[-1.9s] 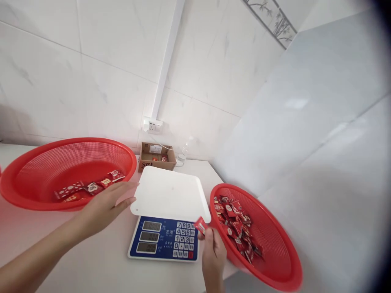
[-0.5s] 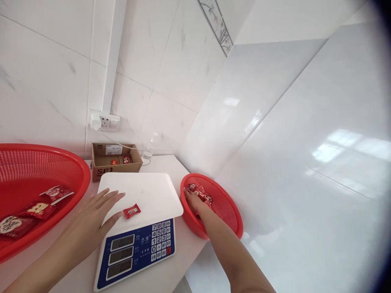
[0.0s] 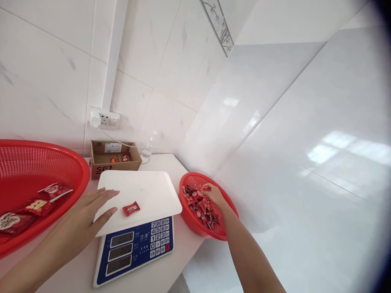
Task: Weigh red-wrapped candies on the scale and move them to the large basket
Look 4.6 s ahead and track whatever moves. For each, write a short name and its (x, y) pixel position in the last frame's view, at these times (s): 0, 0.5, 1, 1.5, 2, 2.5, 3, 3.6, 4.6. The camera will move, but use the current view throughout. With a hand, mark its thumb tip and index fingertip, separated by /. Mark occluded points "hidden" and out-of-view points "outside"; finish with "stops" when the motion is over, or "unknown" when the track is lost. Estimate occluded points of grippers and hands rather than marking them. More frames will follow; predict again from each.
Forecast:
long red packet with gold characters: hidden hidden (174, 184) (147, 191) (141, 202) (147, 196) (147, 196) (147, 196) (148, 190)
square red candy packet: hidden hidden (186, 175) (159, 185) (133, 208) (144, 186) (145, 187) (140, 192) (135, 189)
left hand: (114, 209)/(116, 193) (114, 210)/(117, 194) (113, 208)/(117, 194) (115, 206)/(118, 192) (115, 204)/(114, 213) (109, 202)/(112, 194) (106, 200)/(109, 192) (107, 202)/(111, 194) (110, 205)/(114, 198)
right hand: (203, 191)/(201, 190) (189, 195)/(190, 194) (181, 175)/(181, 175) (150, 183)/(151, 183) (122, 202)/(125, 202) (136, 184)/(136, 179) (141, 176)/(139, 179) (141, 173)/(139, 176) (142, 198)/(133, 194)

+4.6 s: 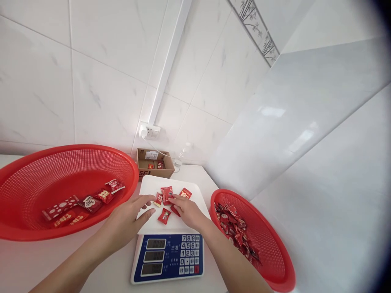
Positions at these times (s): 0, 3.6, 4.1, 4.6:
long red packet with gold characters: (181, 199) (190, 206) stops
handful of red candy packets: hidden hidden (186, 219) (164, 207)
left hand: (153, 207)/(155, 200) (154, 214)/(156, 203) (167, 227)/(171, 200) (160, 203)/(163, 195)

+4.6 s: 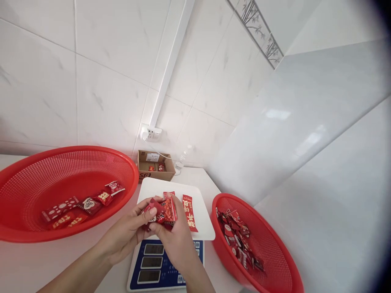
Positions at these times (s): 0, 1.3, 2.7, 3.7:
handful of red candy packets: (162, 212) (127, 197) (118, 211) (128, 213)
small dark red candies: hidden (225, 235) (184, 221) (170, 215)
left hand: (158, 207)/(162, 199) (129, 181)/(132, 184) (125, 184)/(134, 195) (141, 200)/(142, 199)
right hand: (153, 223)/(167, 193) (226, 235)/(239, 224) (184, 219)/(183, 208) (215, 259)/(212, 253)

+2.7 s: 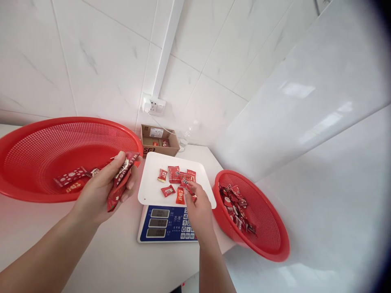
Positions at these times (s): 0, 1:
handful of red candy packets: (122, 179) (132, 181)
small dark red candies: (190, 190) (176, 185)
left hand: (126, 153)/(138, 165) (144, 170)/(146, 168)
right hand: (188, 189)/(187, 181) (216, 223)/(213, 219)

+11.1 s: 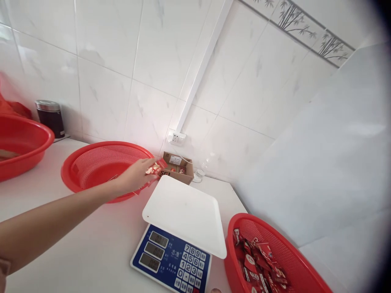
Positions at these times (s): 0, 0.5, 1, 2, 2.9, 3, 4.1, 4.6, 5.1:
long red packet with gold characters: (155, 169) hidden hidden (96, 171) stops
red packet with gold pattern: hidden hidden hidden (167, 200) (178, 200) (178, 200) (182, 196) stops
dark red packet with white label: hidden hidden hidden (174, 222) hidden hidden (165, 205) (175, 209) (176, 209)
left hand: (156, 174)/(159, 162) (114, 194)/(128, 195) (164, 256)/(178, 232) (162, 193)/(163, 194) (154, 178)/(159, 178) (155, 179)/(160, 178) (163, 206)/(170, 198) (163, 202)/(166, 195) (163, 206)/(167, 198)

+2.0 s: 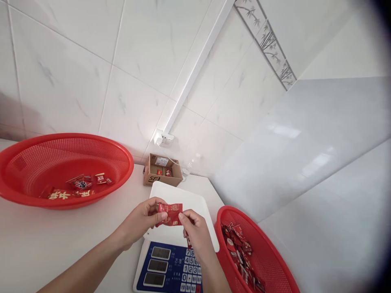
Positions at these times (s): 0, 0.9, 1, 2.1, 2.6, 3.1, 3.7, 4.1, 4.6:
red packet with gold pattern: (171, 214) (173, 207) (174, 207) (177, 203) stops
dark red packet with white label: (189, 241) hidden hidden (170, 221) (176, 220) stops
handful of red candy packets: hidden hidden hidden hidden hidden hidden (265, 251) (255, 233) (164, 237)
left hand: (170, 211)/(167, 210) (157, 194)/(158, 191) (158, 195)/(159, 191) (167, 222)/(171, 211) (165, 217)/(164, 206) (165, 220)/(165, 209) (164, 220)/(165, 210) (178, 230)/(177, 220) (170, 210)/(173, 207)
right hand: (180, 211)/(178, 219) (178, 213)/(173, 208) (175, 213)/(171, 204) (178, 214)/(177, 210) (184, 221)/(181, 213) (246, 263)/(246, 241) (264, 246)/(264, 239) (259, 232)/(258, 225) (160, 247)/(157, 228)

